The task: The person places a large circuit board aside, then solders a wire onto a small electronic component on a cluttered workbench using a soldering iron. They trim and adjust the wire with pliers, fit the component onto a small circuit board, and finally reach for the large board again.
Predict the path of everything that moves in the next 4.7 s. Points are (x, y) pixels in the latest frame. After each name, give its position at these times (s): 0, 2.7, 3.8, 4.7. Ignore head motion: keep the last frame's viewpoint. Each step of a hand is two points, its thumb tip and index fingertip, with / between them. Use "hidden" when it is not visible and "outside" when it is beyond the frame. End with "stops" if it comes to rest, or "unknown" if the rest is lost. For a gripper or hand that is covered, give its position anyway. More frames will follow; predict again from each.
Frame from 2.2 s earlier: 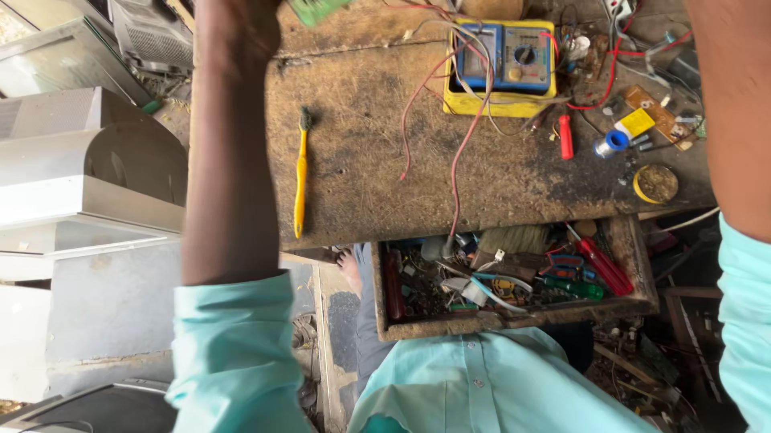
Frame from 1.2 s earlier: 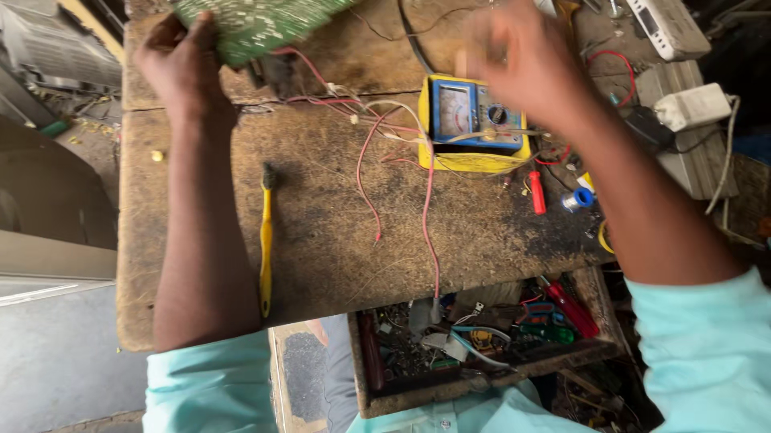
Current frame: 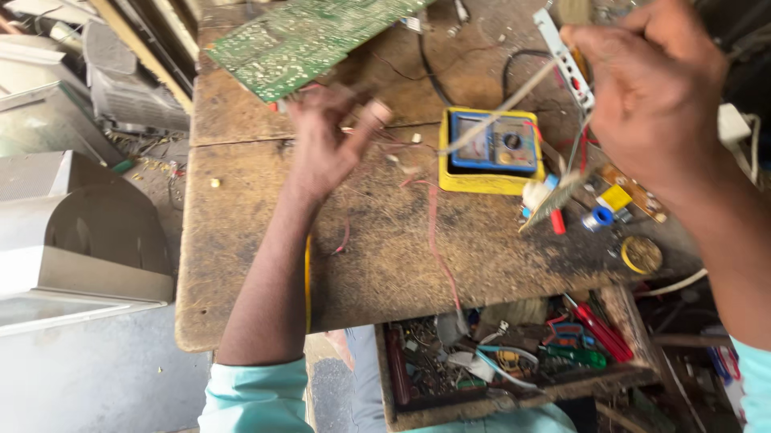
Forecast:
small brown circuit board with white socket: (548, 200) hidden (394, 203) (372, 220)
grey ribbon cable with white connector: (506, 106) (594, 99) (364, 41) (392, 120)
blue multimeter in yellow case: (490, 149) (490, 149) (490, 149) (538, 85)
left hand: (394, 105)/(381, 81) (435, 155)/(453, 109) (320, 79)/(333, 95) (261, 55)/(295, 69)
right hand: (634, 46)/(591, 24) outside (504, 112)/(517, 50) (508, 124)/(539, 81)

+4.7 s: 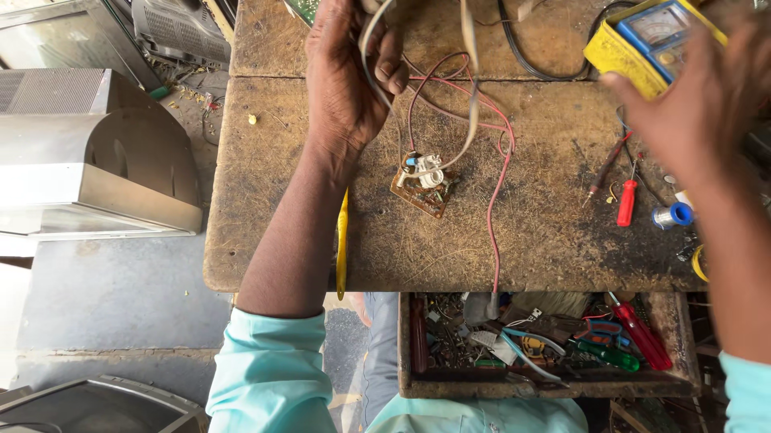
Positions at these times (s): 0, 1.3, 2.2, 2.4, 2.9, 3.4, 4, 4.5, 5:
small brown circuit board with white socket: (424, 184) (735, 239) (662, 240) (746, 238) (585, 227) (558, 227) (555, 238) (543, 257) (477, 217)
grey ribbon cable with white connector: (470, 72) (543, 163) (517, 274) (510, 314) (442, 288) (486, 256) (460, 246) (434, 243) (386, 199)
blue multimeter in yellow case: (651, 48) (674, 127) stops
grey suction cap on red wire: (484, 308) (484, 308) (484, 308) (484, 308) (484, 308) hidden hidden hidden (352, 102)
yellow toothbrush: (342, 235) (342, 235) (342, 235) (342, 235) (342, 235) (342, 235) (342, 235) (342, 235) (266, 221)
left hand: outside (278, 125)/(285, 112) (457, 291)/(486, 236) (423, 363)/(426, 316) (418, 309)/(391, 231) (478, 268)/(460, 200) (424, 242)/(432, 186) (401, 204)/(413, 158) (341, 145)/(357, 97)
right hand: (590, 95)/(642, 46) (687, 265)/outside (652, 256)/(716, 242) (692, 249)/outside (576, 246)/(615, 217) (556, 255)/(580, 222) (549, 264)/(579, 230) (527, 280)/(567, 246) (471, 243)/(494, 201)

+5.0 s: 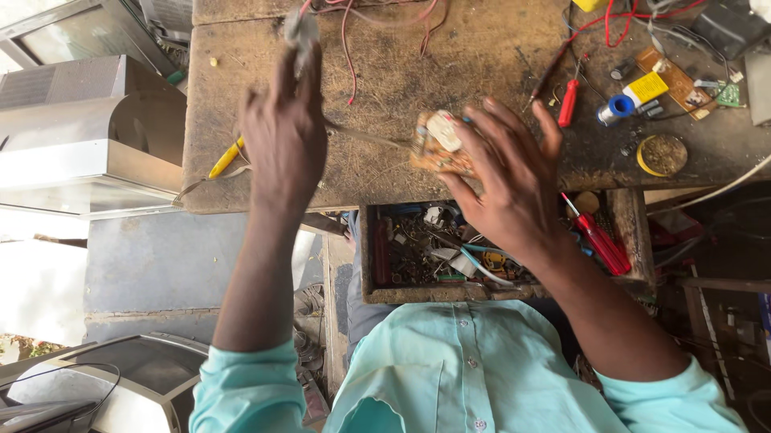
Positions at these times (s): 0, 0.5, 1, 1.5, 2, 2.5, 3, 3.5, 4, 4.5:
small brown circuit board with white socket: (446, 144) (505, 124) (504, 140) (493, 156) (499, 164) (510, 149) (514, 141) (469, 90) (477, 54) (477, 54)
grey ribbon cable with white connector: (355, 135) (363, 146) (371, 156) (340, 134) (338, 141) (351, 117) (340, 97) (294, 84) (454, 126) (505, 125)
yellow toothbrush: (231, 153) (274, 133) stops
left hand: (312, 87)/(316, 33) (376, 159)/(355, 92) (343, 182)/(332, 145) (303, 154)/(309, 135) (324, 164)/(319, 136) (372, 165)/(354, 142) (267, 80)/(289, 85) (263, 66)/(252, 33) (414, 129)/(419, 74) (457, 126)/(500, 80)
right hand: (445, 174)/(458, 124) (510, 149)/(515, 94) (508, 163)/(514, 109) (490, 188)/(513, 122) (500, 192)/(516, 134) (514, 175)/(542, 123) (517, 168)/(539, 116) (476, 113)/(485, 55) (521, 180)/(494, 163) (527, 138)/(515, 122)

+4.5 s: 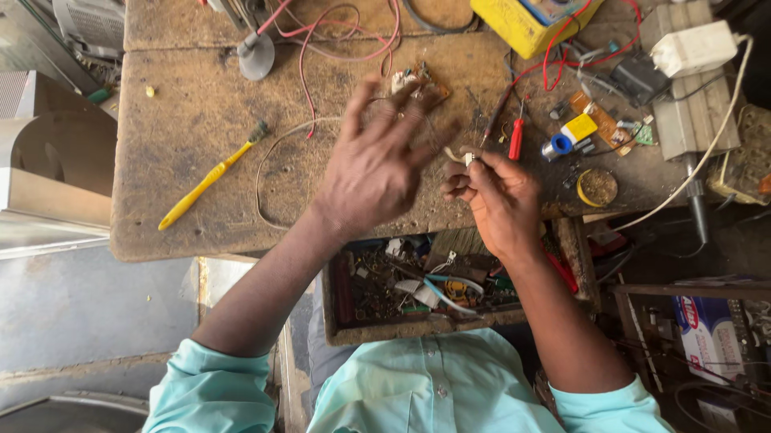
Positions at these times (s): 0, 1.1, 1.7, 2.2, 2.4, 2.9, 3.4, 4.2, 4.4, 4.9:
grey ribbon cable with white connector: (455, 155) (356, 108) (358, 105) (357, 103) (352, 97) (359, 95) (361, 98) (361, 97) (352, 95) (351, 85)
round yellow flux tin: (596, 188) (596, 188) (596, 188) (596, 188) (607, 191) (625, 196) (508, 159) (490, 165) (550, 166) (629, 189)
left hand: (412, 158)/(450, 118) (467, 177)/(483, 162) (477, 170)/(491, 149) (467, 169)/(481, 156) (466, 165)/(479, 155) (477, 169)/(487, 155) (477, 170)/(486, 147) (474, 168)/(479, 149) (468, 166)/(476, 147) (452, 176)/(466, 167)
right hand: (475, 167)/(464, 153) (494, 179)/(496, 156) (494, 173)/(516, 157) (483, 176)/(502, 160) (541, 185)/(572, 171) (608, 208)/(655, 191) (497, 181)/(534, 144) (482, 184)/(514, 148) (526, 187)/(576, 159) (705, 228)/(754, 221)

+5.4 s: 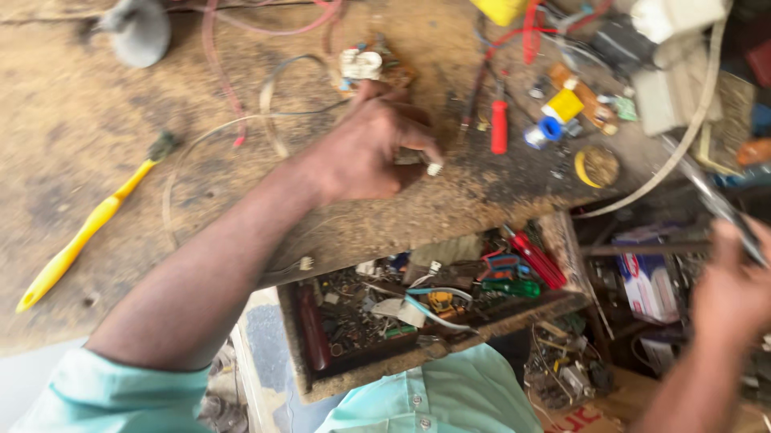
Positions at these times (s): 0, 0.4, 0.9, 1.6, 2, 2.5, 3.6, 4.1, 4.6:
grey ribbon cable with white connector: (287, 64) (297, 67) (303, 73) stops
soldering iron with black handle: (718, 204) (708, 258) (565, 224) (560, 223) (558, 221) (566, 224) (553, 234) (553, 238) (558, 241)
left hand: (416, 174)/(435, 166) (420, 184)/(436, 180) (426, 188)/(442, 188) (427, 190)/(443, 189) (420, 188)/(437, 189) (424, 188)/(442, 187) stops
right hand: (714, 231)/(721, 224) (705, 293)/(714, 283) (606, 234)/(617, 226) (597, 233)/(615, 224) (597, 233)/(612, 217) (605, 229)/(615, 220) (586, 246)/(607, 237) (583, 253)/(609, 244) (593, 253)/(612, 243)

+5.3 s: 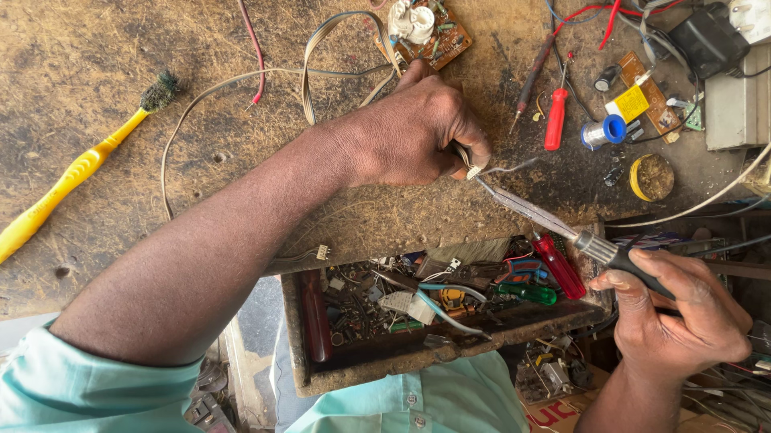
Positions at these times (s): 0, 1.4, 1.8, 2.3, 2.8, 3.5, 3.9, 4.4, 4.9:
soldering iron with black handle: (595, 248) (597, 252) (595, 252) (594, 252) (600, 255) (593, 253) (588, 258) (590, 254) (611, 257)
right hand: (617, 263)/(639, 252) (620, 266)/(640, 258) (612, 266)/(641, 260) (609, 267)/(641, 261) (625, 272)/(646, 264) (617, 267)/(641, 260) (604, 285)/(633, 273) (608, 271)/(640, 264) (635, 275)/(657, 272)

